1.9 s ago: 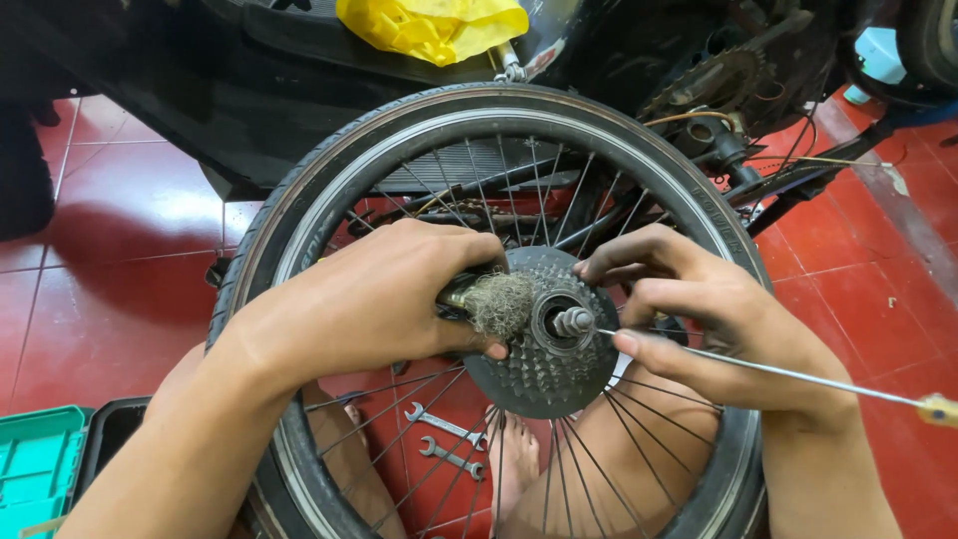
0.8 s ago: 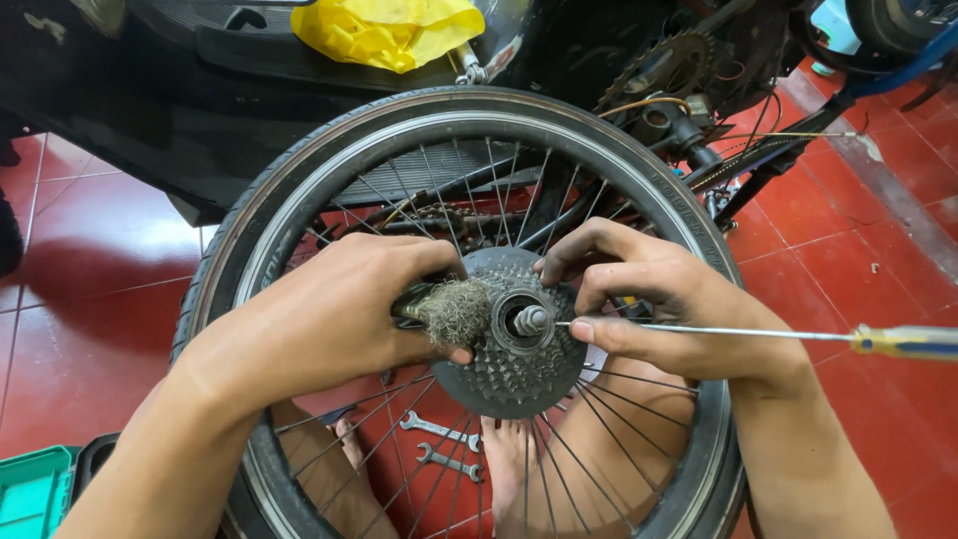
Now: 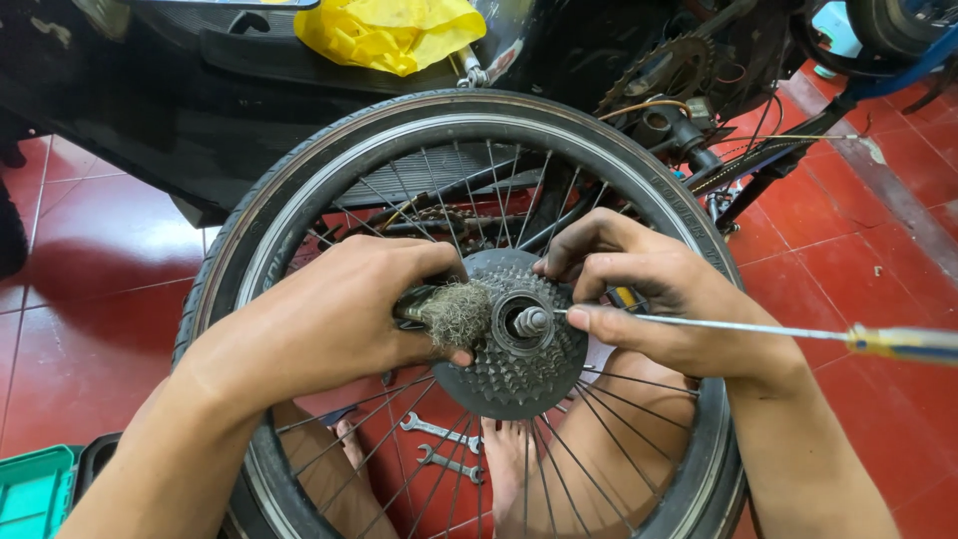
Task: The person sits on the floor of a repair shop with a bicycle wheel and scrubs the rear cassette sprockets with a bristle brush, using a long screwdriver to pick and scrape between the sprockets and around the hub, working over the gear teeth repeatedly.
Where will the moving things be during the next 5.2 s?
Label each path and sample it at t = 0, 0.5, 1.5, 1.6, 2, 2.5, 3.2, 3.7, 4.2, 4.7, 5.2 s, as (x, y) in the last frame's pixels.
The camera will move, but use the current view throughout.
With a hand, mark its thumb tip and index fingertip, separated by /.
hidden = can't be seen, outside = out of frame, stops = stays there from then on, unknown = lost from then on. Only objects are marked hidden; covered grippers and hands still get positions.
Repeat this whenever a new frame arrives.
yellow-handled bristle brush: (436, 311) (435, 310) (440, 313) (437, 311) (373, 231) (707, 137) (582, 90) (455, 271) (480, 357) (528, 240) (547, 252)
long screwdriver with yellow and blue handle: (786, 331) (786, 345) (729, 254) (761, 296) (844, 355) outside outside (486, 129) (473, 122) stops
left hand: (451, 370)/(452, 291) (451, 370)/(450, 293) (452, 376)/(453, 299) (451, 375)/(450, 303) (431, 251)/(462, 215) (819, 183)/(856, 96) outside (479, 202)/(484, 173) (485, 206)/(477, 174) (482, 201)/(479, 169) (490, 201)/(478, 179)
right hand: (575, 325)/(589, 329) (573, 339)/(579, 337) (568, 308)/(579, 319) (561, 312)/(575, 327) (692, 212)/(637, 243) (607, 171)/(593, 112) (650, 180)/(673, 97) (480, 290)/(481, 252) (495, 349)/(492, 312) (537, 230)/(551, 191) (548, 260)/(566, 217)

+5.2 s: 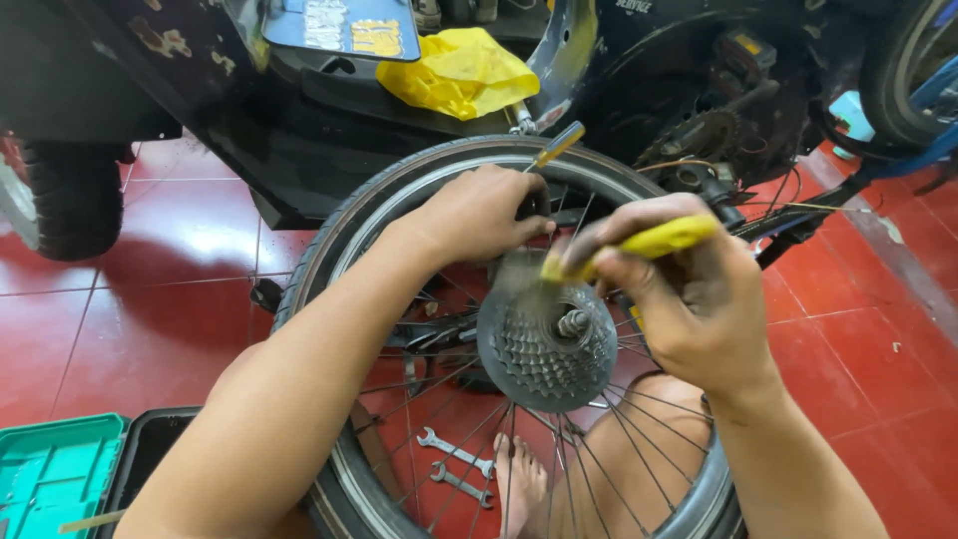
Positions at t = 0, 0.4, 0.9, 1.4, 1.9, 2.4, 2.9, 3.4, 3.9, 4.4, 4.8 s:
yellow-handled bristle brush: (599, 258) (696, 224) (674, 270) (699, 311) (656, 252) (666, 284) (653, 288) (658, 275) (656, 283) (643, 296) (665, 336)
right hand: (598, 264)/(616, 232) (699, 203)/(732, 180) (673, 265)/(678, 246) (717, 297)/(706, 279) (651, 234)/(655, 214) (666, 258)/(657, 241) (648, 301)/(644, 266) (642, 278)/(643, 250) (650, 279)/(646, 249) (643, 293)/(633, 260) (681, 351)/(666, 335)

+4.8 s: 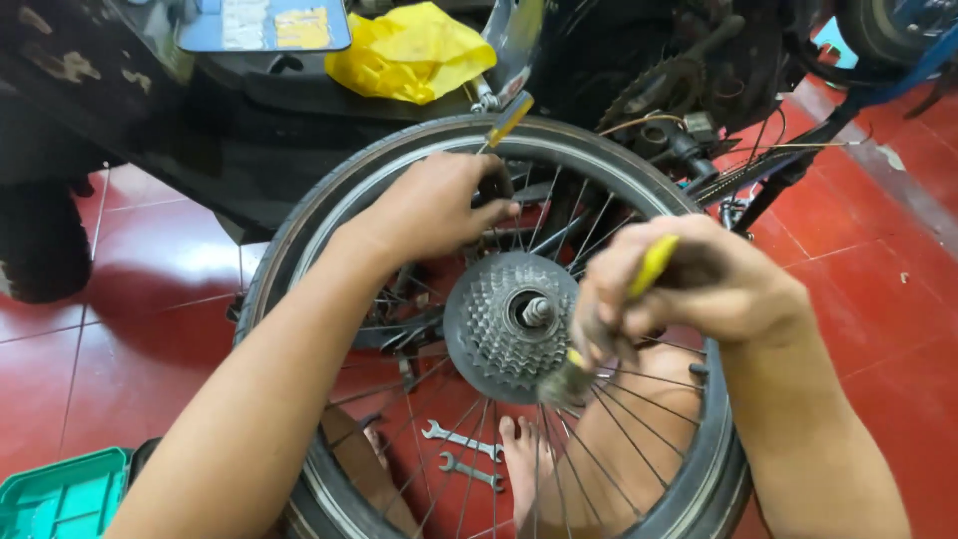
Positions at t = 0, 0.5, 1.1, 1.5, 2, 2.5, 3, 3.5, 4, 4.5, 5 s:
yellow-handled bristle brush: (617, 311) (627, 300) (619, 185) (569, 138) (562, 185) (513, 124) (498, 251) (486, 257) (481, 249) stops
long screwdriver with yellow and blue handle: (484, 148) (482, 152) (487, 140) (511, 115) (532, 136) (700, 118) (673, 182) (640, 189) (686, 308) (647, 247) (635, 287)
left hand: (503, 211)/(492, 187) (502, 213)/(490, 189) (515, 201)/(502, 182) (568, 192)/(551, 153) (572, 208)/(571, 204) (537, 146)/(558, 112) (500, 317)/(508, 259) (492, 328)/(499, 278) (479, 322)/(495, 277) stops
right hand: (634, 327)/(617, 311) (643, 298)/(631, 281) (625, 166)/(644, 137) (562, 124)/(569, 107) (732, 67)/(575, 69) (768, 62)/(723, 79) (704, 134)/(688, 130) (606, 209)/(611, 175) (652, 358)/(662, 318) (585, 282)/(621, 247) (575, 330)/(606, 288)

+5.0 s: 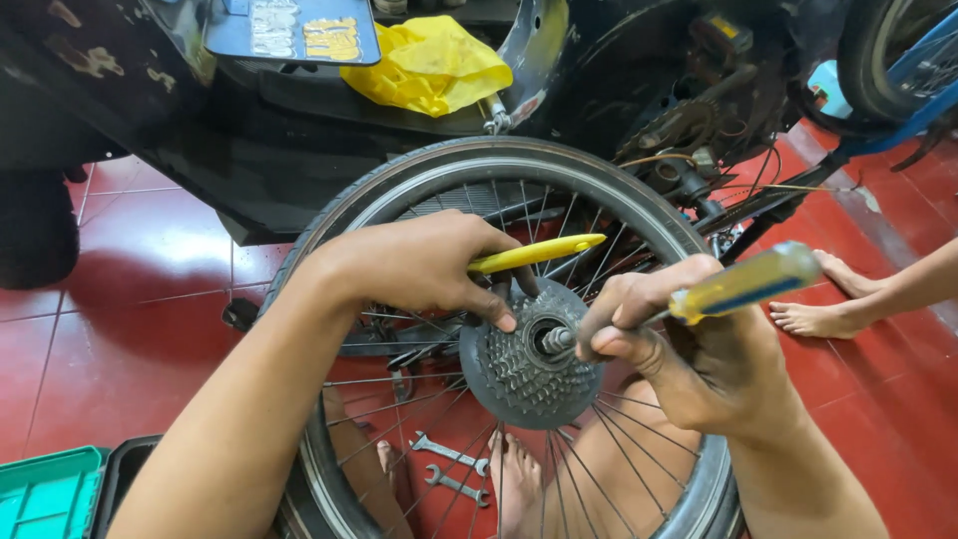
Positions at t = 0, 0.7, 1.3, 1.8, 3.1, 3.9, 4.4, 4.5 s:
long screwdriver with yellow and blue handle: (662, 313) (668, 304) (643, 328) (681, 312) (704, 291) (672, 289) (666, 293) (665, 302)
right hand: (599, 350)/(635, 313) (613, 339)/(639, 303) (595, 352)/(616, 316) (631, 340)/(655, 311) (646, 323)/(672, 288) (614, 318)/(631, 285) (614, 322)/(631, 287) (612, 330)/(633, 297)

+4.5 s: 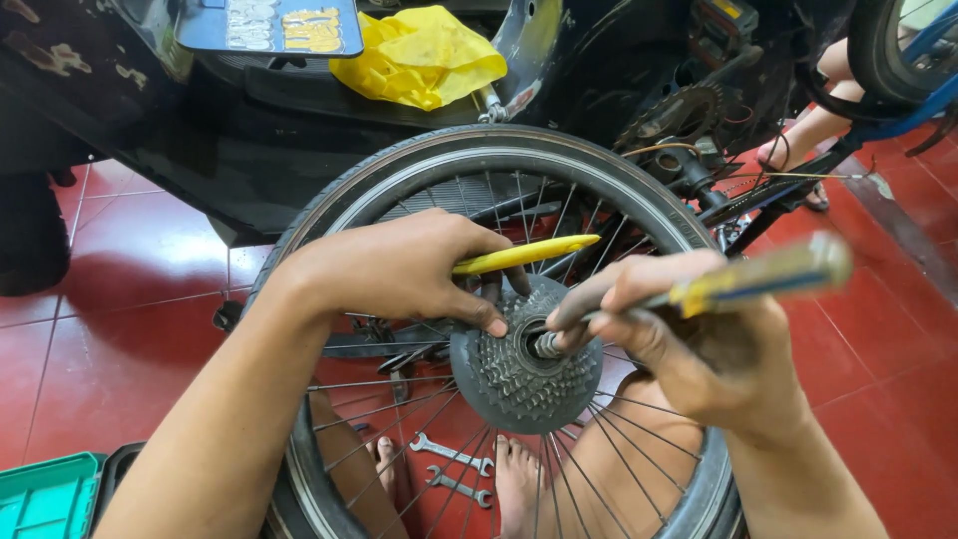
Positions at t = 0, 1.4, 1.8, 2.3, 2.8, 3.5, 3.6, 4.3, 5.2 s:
yellow-handled bristle brush: (491, 260) (491, 260) (490, 262) (491, 262) (492, 260) (489, 263) (488, 265) (564, 196) (564, 256)
long screwdriver with yellow and blue handle: (659, 302) (660, 286) (638, 324) (640, 317) (662, 292) (635, 271) (658, 237) (659, 251) (542, 310)
left hand: (490, 339)/(495, 287) (489, 335)/(501, 279) (490, 340)/(500, 289) (489, 339)/(496, 284) (492, 339)/(499, 283) (486, 338)/(492, 289) (489, 336)/(492, 286) (591, 224)/(650, 172) (463, 321)/(513, 277)
right hand: (603, 333)/(625, 297) (620, 320)/(627, 288) (595, 362)/(602, 327) (588, 347)/(600, 313) (613, 333)/(624, 293) (602, 315)/(612, 278) (629, 280)/(655, 228) (564, 298)/(591, 246) (566, 327)/(543, 290)

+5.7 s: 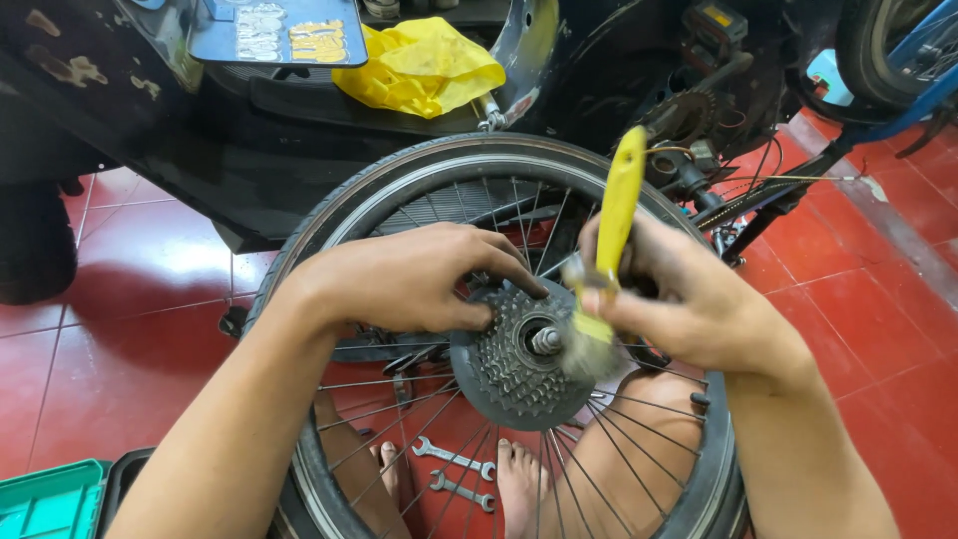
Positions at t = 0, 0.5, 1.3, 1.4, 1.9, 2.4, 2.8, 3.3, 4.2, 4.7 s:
yellow-handled bristle brush: (608, 266) (634, 206) (576, 231) (546, 239) (557, 234) (633, 277) (513, 421) (390, 390) (466, 209) (500, 185)
long screwdriver with yellow and blue handle: (587, 279) (602, 213) (579, 264) (555, 258) (548, 260) (605, 303) (540, 427) (435, 409) (461, 223) (495, 203)
bicycle wheel with cassette: (522, 353) (526, 353) (523, 352) (523, 352) (526, 352) (514, 352) (514, 349) (513, 327) (515, 363) (520, 368)
left hand: (466, 318)/(528, 296) (473, 310)/(511, 295) (477, 262)/(492, 246) (476, 210)/(490, 192) (472, 153)/(478, 124) (485, 182)/(493, 144) (481, 178)/(493, 140) (381, 89)/(393, 58) (370, 65)/(380, 37) (365, 66)/(375, 39)
right hand: (591, 307)/(585, 262) (605, 241)/(620, 195) (577, 271)/(560, 232) (556, 277)/(523, 236) (552, 276)/(541, 244) (617, 315)/(598, 287) (531, 461)/(520, 432) (432, 389)/(438, 375) (445, 245)/(438, 222) (465, 231)/(488, 198)

